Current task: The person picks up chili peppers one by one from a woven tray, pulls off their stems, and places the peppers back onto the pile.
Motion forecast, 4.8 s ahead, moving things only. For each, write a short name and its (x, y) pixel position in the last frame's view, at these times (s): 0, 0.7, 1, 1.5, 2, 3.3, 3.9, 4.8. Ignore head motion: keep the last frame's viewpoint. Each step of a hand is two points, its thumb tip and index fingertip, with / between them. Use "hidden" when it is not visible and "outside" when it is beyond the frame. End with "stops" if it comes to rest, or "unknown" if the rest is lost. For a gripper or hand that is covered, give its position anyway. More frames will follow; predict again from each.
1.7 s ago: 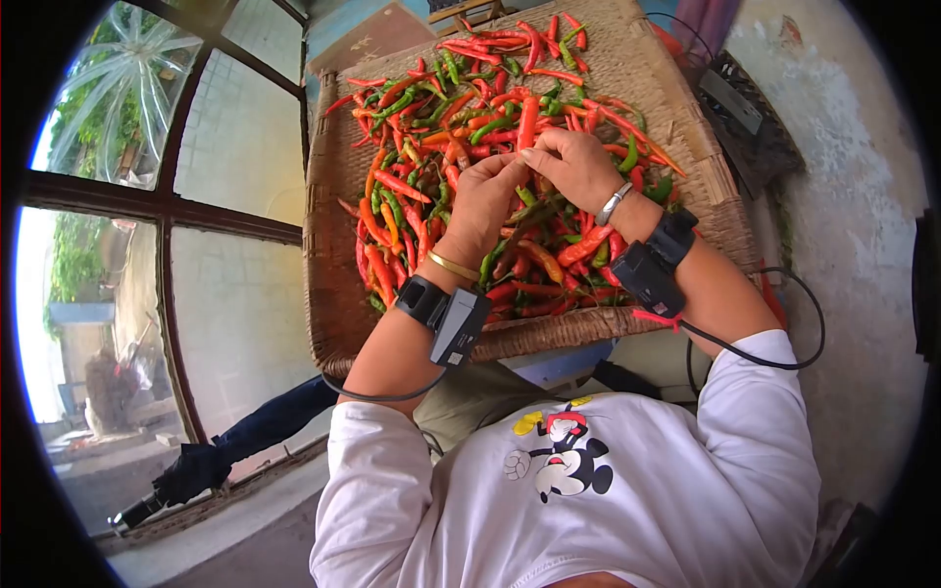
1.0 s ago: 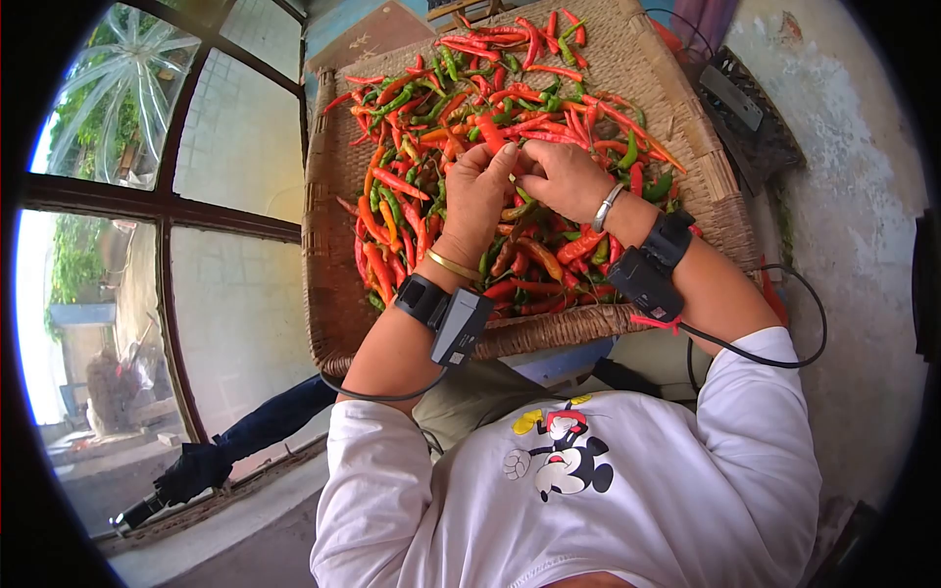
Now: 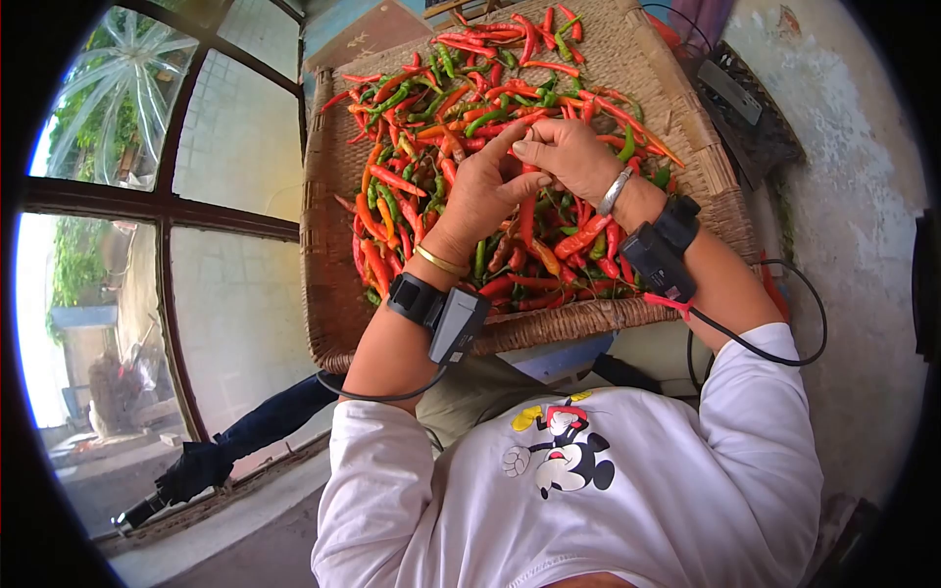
stubby red chili pepper: hidden (567, 49) (588, 54) stops
slim red chili pepper: hidden hidden hidden (523, 146) (519, 152) (523, 150) (574, 48) (582, 56)
left hand: (543, 172)/(524, 124) (507, 152)/(496, 128) (525, 175)/(519, 159) (545, 184)/(539, 173) (529, 159)/(525, 139) (530, 167)/(521, 146) (540, 191)/(536, 166) (530, 185)/(536, 174)
right hand: (515, 146)/(527, 162) (615, 50)/(597, 58) (580, 89)/(582, 98) (552, 141)/(551, 130) (537, 144)/(526, 135) (526, 135)/(530, 139) (622, 56)/(604, 56) (563, 192)/(565, 177)

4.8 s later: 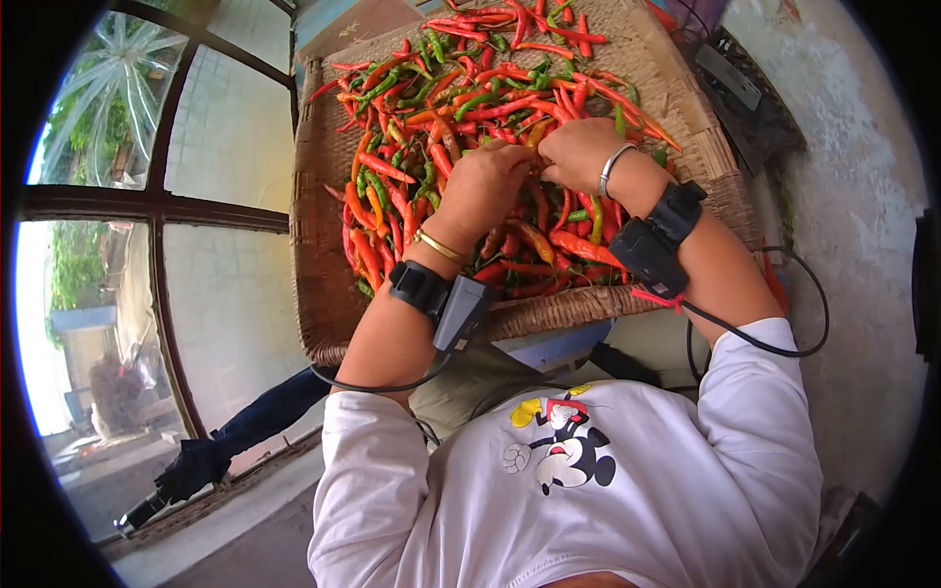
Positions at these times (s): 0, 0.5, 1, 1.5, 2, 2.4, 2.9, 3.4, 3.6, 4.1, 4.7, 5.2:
orange-brown chili pepper: hidden (506, 131) (520, 123) (527, 142) (607, 40) (571, 61) stops
long green chili pepper: hidden hidden hidden hidden hidden hidden hidden hidden hidden (550, 143) (539, 145) (545, 98)
left hand: (522, 169)/(528, 157) (499, 133)/(496, 128) (502, 127)/(516, 124) (484, 128)/(507, 115) (503, 130)/(501, 111) (547, 190)/(551, 171) (542, 189)/(546, 171) (541, 185)/(546, 175) (546, 185)/(549, 177) (531, 147)/(524, 140) (518, 144)/(520, 144) (545, 163)/(541, 147)
right hand: (557, 176)/(558, 161) (507, 153)/(525, 157) (528, 97)/(532, 117) (520, 127)/(515, 143) (608, 23)/(587, 27) (548, 117)/(544, 107) (563, 162)/(555, 153) (590, 160)/(591, 151) (592, 165)/(593, 158) (573, 137)/(573, 130) (558, 140)/(551, 129) (543, 90)/(542, 82)

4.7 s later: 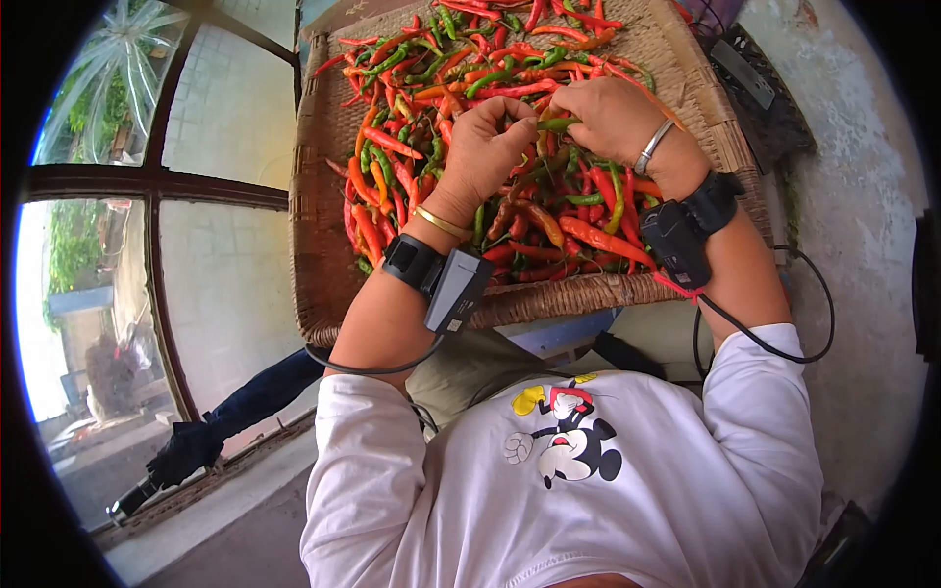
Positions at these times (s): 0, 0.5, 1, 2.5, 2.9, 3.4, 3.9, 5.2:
long green chili pepper: (557, 123) (568, 74) (570, 73) (614, 47) stops
green chili pepper: hidden hidden hidden (570, 86) (510, 40) stops
red chili pepper: hidden hidden hidden hidden hidden hidden (539, 103) (541, 132)
left hand: (534, 122)/(535, 122) (561, 143)/(557, 127) (564, 135)/(559, 109) (511, 99)/(523, 111) (534, 147)/(529, 130) (528, 131)/(519, 122) (515, 107)/(511, 101) (523, 126)/(520, 121)
right hand: (575, 120)/(567, 108) (564, 67)/(563, 59) (561, 68)/(558, 82) (561, 77)/(540, 92) (553, 100)/(541, 90) (548, 140)/(531, 128) (530, 116)/(525, 100) (550, 164)/(567, 145)

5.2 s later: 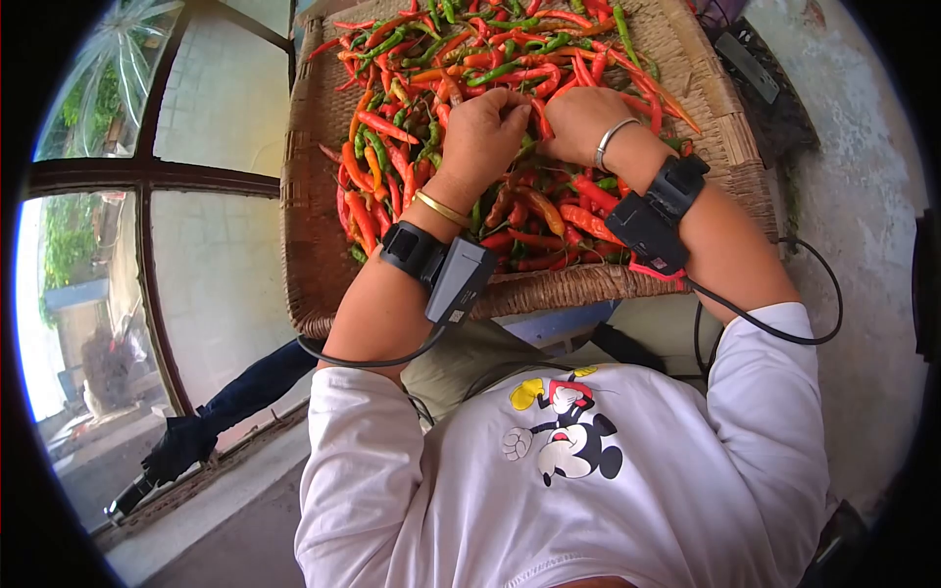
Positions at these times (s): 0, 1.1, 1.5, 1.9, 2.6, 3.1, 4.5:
red chili pepper: (541, 118) (574, 43) (586, 16) stops
bright red chili pepper: hidden hidden hidden hidden (652, 90) (571, 75) (625, 10)
left hand: (524, 110)/(520, 105) (562, 142)/(563, 121) (582, 173)/(579, 158) (587, 176)/(587, 163) (581, 163)/(580, 152) (562, 119)/(559, 111) (463, 120)/(449, 103)
right hand: (551, 150)/(569, 131) outside (643, 132)/(639, 119) (662, 154)/(660, 137) (648, 108)/(652, 100) (597, 22)/(583, 33) (510, 108)/(505, 111)

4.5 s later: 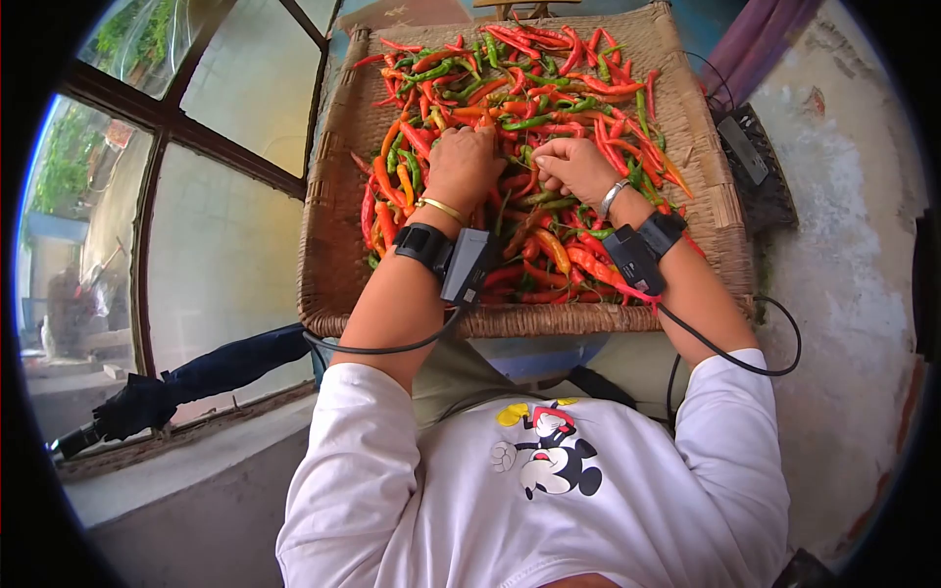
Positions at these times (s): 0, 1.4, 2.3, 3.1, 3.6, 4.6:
brownish red chili pepper: (487, 126) (500, 130) (574, 108) (648, 78) (618, 96) hidden
dark green chili pepper: hidden hidden hidden (607, 192) (587, 193) (582, 127)
left hand: (494, 159)/(485, 141) (506, 154)/(487, 131) (547, 125)/(555, 132) (574, 173)/(565, 168) (567, 185)/(563, 177) (582, 178)/(566, 179)
right hand: (539, 157)/(532, 159) (586, 114)/(572, 118) (552, 149)/(549, 152) (640, 83)/(623, 93) (604, 210)/(608, 194) (587, 117)/(581, 132)

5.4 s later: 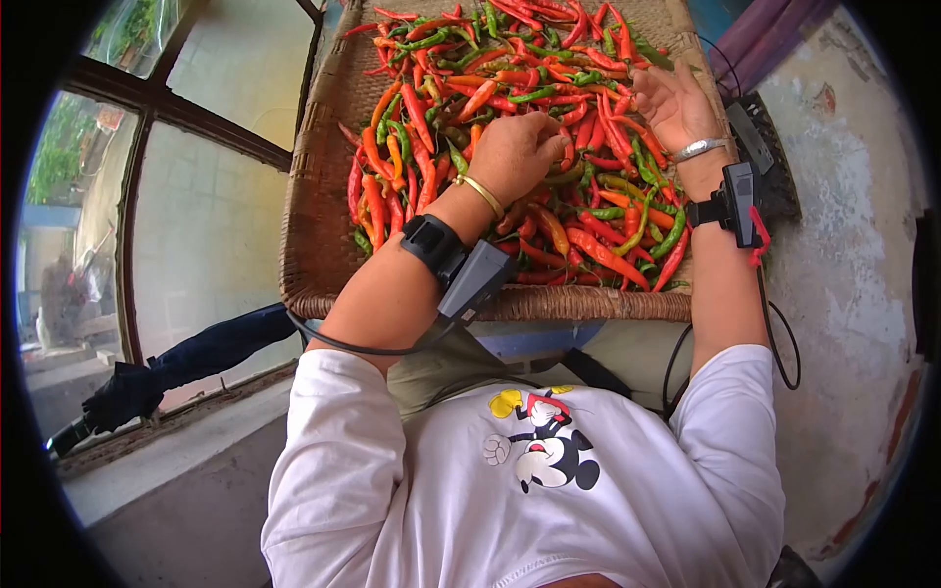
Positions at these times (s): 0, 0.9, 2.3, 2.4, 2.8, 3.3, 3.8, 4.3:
small red chili pepper: hidden hidden hidden hidden hidden hidden (542, 132) (557, 114)
left hand: (565, 142)/(553, 133) (530, 105)/(520, 94) (512, 136)/(512, 125) (520, 129)/(519, 115) (565, 129)/(561, 86) (537, 127)/(520, 119) (541, 149)/(527, 146) (558, 125)/(559, 135)
right hand: (674, 59)/(649, 67) (573, 101)/(562, 102) (567, 116)/(558, 118) (566, 116)/(558, 115) (561, 111)/(560, 114) (680, 62)/(667, 64) (553, 132)/(552, 130) (564, 118)/(558, 101)

